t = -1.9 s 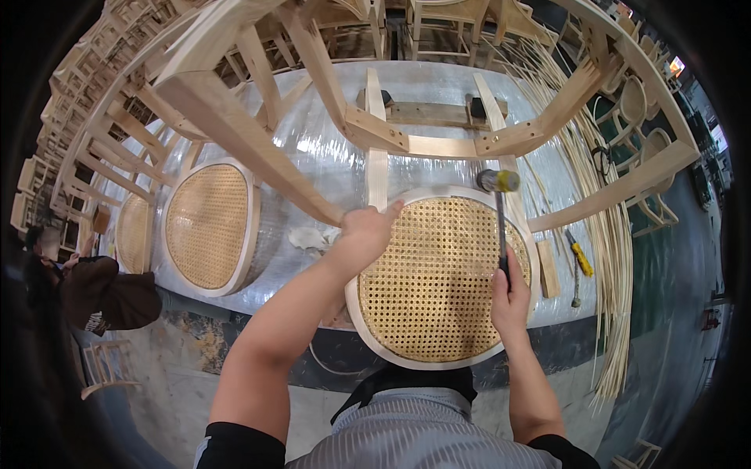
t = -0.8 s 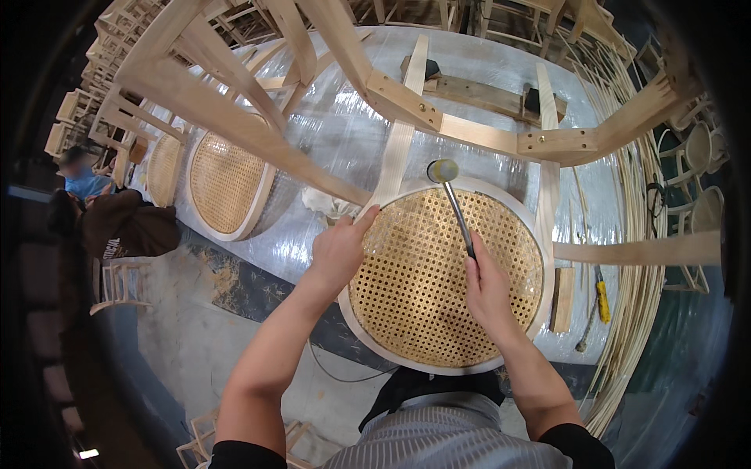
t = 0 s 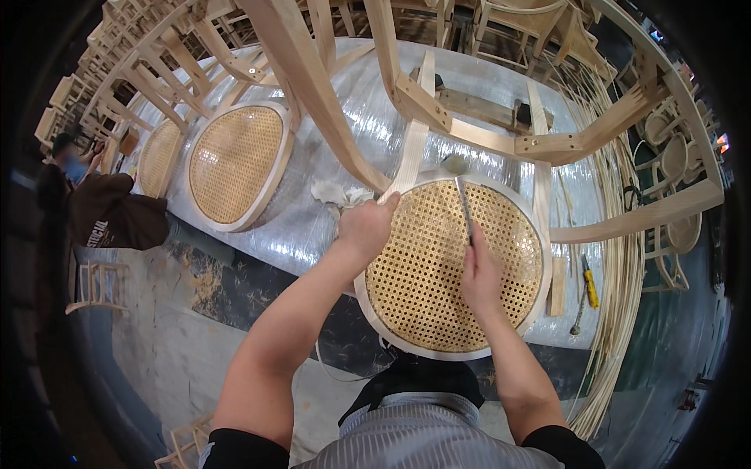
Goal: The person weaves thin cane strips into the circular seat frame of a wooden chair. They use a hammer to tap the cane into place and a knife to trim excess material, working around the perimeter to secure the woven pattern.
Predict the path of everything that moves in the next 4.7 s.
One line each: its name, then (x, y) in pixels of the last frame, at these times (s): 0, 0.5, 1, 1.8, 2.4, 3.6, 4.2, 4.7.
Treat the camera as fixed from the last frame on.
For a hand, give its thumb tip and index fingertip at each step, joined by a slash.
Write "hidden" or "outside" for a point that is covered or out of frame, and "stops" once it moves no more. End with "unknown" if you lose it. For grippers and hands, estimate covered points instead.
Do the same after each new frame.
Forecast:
yellow and black mallet: (464, 202) (458, 192) (442, 212) (442, 200) (457, 195) (473, 203) (430, 210) (430, 219)
long thin cane strip: (319, 353) (311, 359) (322, 357) (320, 360) (322, 360) (333, 345) (330, 352) (342, 350)
left hand: (379, 215)/(397, 192) (369, 220)/(389, 193) (377, 220)/(397, 194) (370, 221)/(390, 193) (374, 221)/(394, 194) (370, 235)/(389, 200) (364, 243)/(383, 208) (363, 256)/(377, 217)
right hand: (467, 245)/(474, 216) (463, 240)/(469, 212) (451, 250)/(456, 223) (443, 250)/(450, 220) (452, 248)/(461, 218) (477, 239)/(481, 215) (438, 257)/(445, 228) (434, 259)/(438, 236)

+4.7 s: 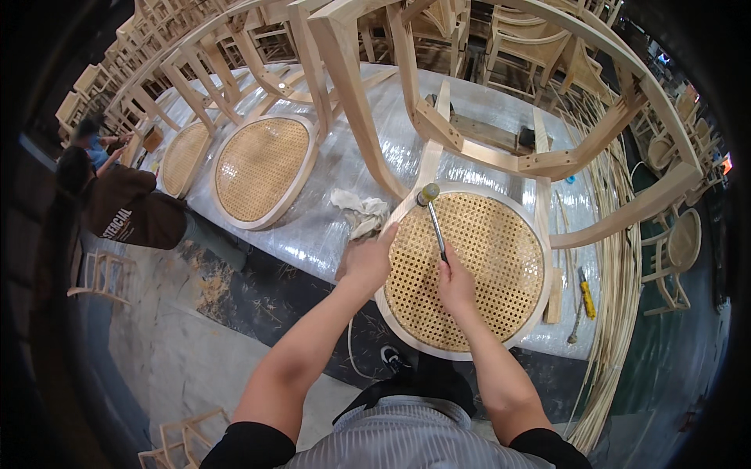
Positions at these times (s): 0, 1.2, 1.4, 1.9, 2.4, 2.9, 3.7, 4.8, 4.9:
yellow and black mallet: (437, 226) (429, 237) (430, 228) (425, 240) (436, 240) (415, 250) (483, 128) (463, 130) (467, 127)
wooden chair with round cane panel: (466, 233) (466, 233) (466, 233) (466, 233) (466, 233) (466, 233) (461, 232) (450, 239) (452, 237)
long thin cane strip: (350, 342) (358, 355) (352, 358) (360, 369) (360, 374) (360, 375) (379, 372) hidden hidden
left hand: (374, 258)/(389, 223) (380, 275)/(381, 245) (380, 275)/(380, 245) (374, 290)/(377, 257) (375, 289)/(378, 258) (375, 293)/(380, 262) (369, 311)/(386, 328) (365, 315)/(374, 317) (365, 313)/(372, 316)
right hand: (439, 263)/(444, 242) (436, 273)/(440, 249) (433, 275)/(439, 250) (433, 277)/(437, 252) (431, 286)/(435, 259) (426, 287)/(430, 265) (482, 146)/(492, 151) (469, 151)/(480, 151) (471, 150)/(482, 150)

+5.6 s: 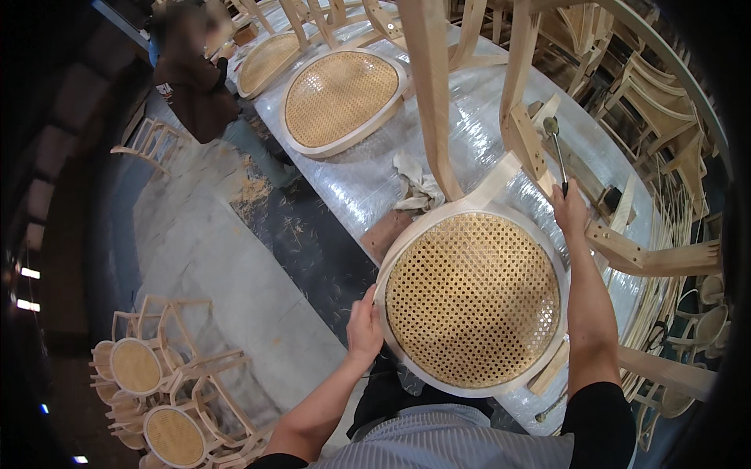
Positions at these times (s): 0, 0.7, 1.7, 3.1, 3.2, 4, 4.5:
yellow and black mallet: (559, 155) (506, 240) (456, 253) (444, 265) (442, 265) (430, 270) (429, 276)
long thin cane strip: hidden (364, 376) (345, 374) (363, 369) (363, 368) (343, 375) (348, 378)
left hand: (375, 302)/(370, 282) (388, 291)/(396, 250) (392, 281)/(405, 246) (392, 293)/(403, 255) (391, 296)/(403, 258) (386, 291)/(400, 260) (387, 296)/(397, 267)
right hand: (555, 184)/(563, 190) (493, 274)/(498, 268) (460, 289)/(466, 280) (449, 299)/(454, 283) (449, 301)/(454, 286) (443, 314)/(446, 293) (442, 314)/(443, 294)

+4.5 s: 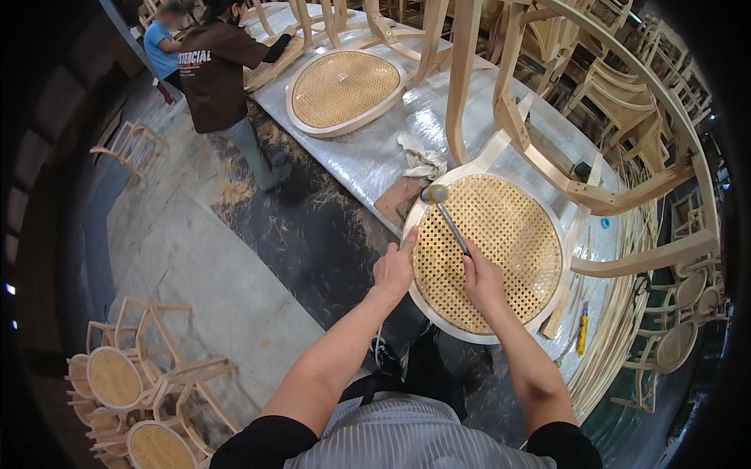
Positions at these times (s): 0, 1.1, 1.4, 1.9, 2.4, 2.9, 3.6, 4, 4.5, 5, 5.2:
yellow and black mallet: (452, 224) (480, 196) (474, 236) (476, 361) (411, 392) (413, 394) (503, 400) (519, 396) (388, 388) (383, 257) (387, 245)
long thin cane strip: (379, 340) (380, 333) (380, 330) (386, 326) (387, 319) (400, 336) (470, 371) (491, 375) (510, 336) (490, 359) (496, 352)
left hand: (407, 255)/(416, 227) (407, 255)/(417, 226) (407, 254)/(418, 227) (409, 254)/(416, 225) (408, 243)/(415, 216) (413, 258)/(421, 225) (434, 314)/(435, 333) (429, 297)/(436, 302) (424, 284)/(441, 303) (420, 287)/(431, 304) (420, 285)/(432, 304)
right hand: (467, 258)/(465, 240) (481, 230)/(484, 212) (469, 271)/(474, 271) (449, 366)/(442, 374) (391, 384)/(387, 376) (407, 376)/(412, 373) (480, 375)/(494, 381) (496, 371)/(509, 376) (387, 360)/(394, 366) (358, 259)/(370, 264) (363, 251)/(378, 256)

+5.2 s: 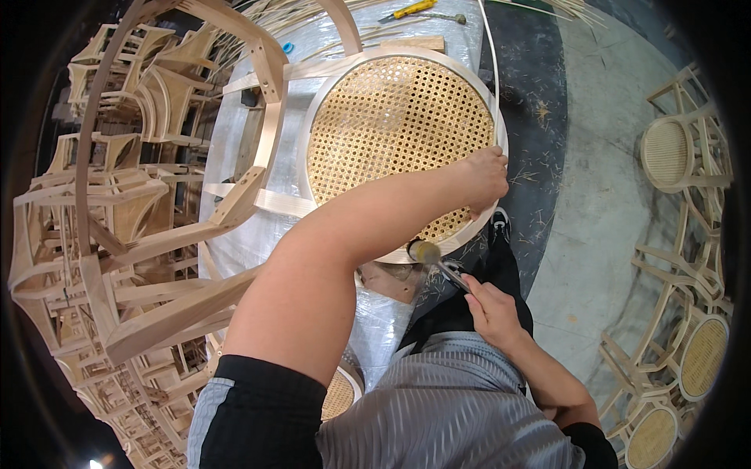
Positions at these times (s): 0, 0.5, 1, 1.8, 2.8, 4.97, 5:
yellow and black mallet: (451, 274) (456, 275) (454, 258) (472, 271) (481, 257) (513, 236) (518, 241)
long thin cane strip: (496, 94) (503, 98) (497, 94) (508, 100) (526, 97) (505, 65) (504, 67)
left hand: (472, 216)/(484, 191) (467, 226)/(487, 193) (467, 224)/(479, 203) (466, 223)/(486, 193) (475, 208)/(495, 188) (489, 182)/(500, 161) (489, 183)/(500, 161)
right hand: (469, 297)/(466, 277) (467, 298)/(466, 273) (472, 291)/(470, 265) (477, 290)/(476, 265) (494, 285)/(496, 261) (517, 271)/(523, 245) (517, 271)/(524, 245)

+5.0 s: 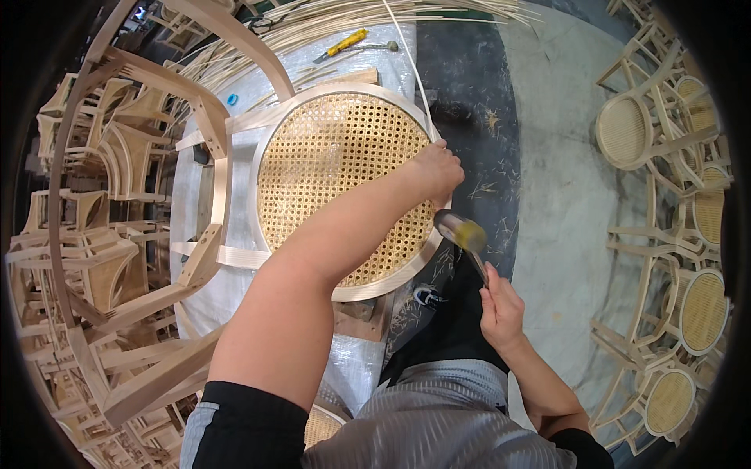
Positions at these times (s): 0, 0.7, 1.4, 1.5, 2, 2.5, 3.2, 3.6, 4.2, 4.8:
yellow and black mallet: (475, 259) (495, 249) (462, 241) (463, 240) (471, 224) (505, 212) (460, 136) (460, 137) (463, 141) (462, 151)
long thin cane strip: (421, 90) (411, 75) (394, 45) (401, 46) (383, 42) (368, 31) outside stops
left hand: (439, 206)/(448, 182) (441, 188)/(447, 167) (437, 178)/(440, 154) (436, 174)/(438, 150) (436, 174)/(437, 152) (441, 168)/(442, 149) (433, 190)/(433, 167) (221, 190)/(209, 208) (238, 197)/(225, 214) (248, 150)/(237, 152)
right hand: (480, 288)/(482, 262) (490, 272)/(496, 247) (476, 270)/(475, 245) (476, 271)/(475, 245) (486, 263)/(488, 238) (481, 241)/(494, 244) (447, 172)/(461, 166) (446, 168)/(459, 167) (444, 175)/(455, 173) (444, 180)/(456, 181)

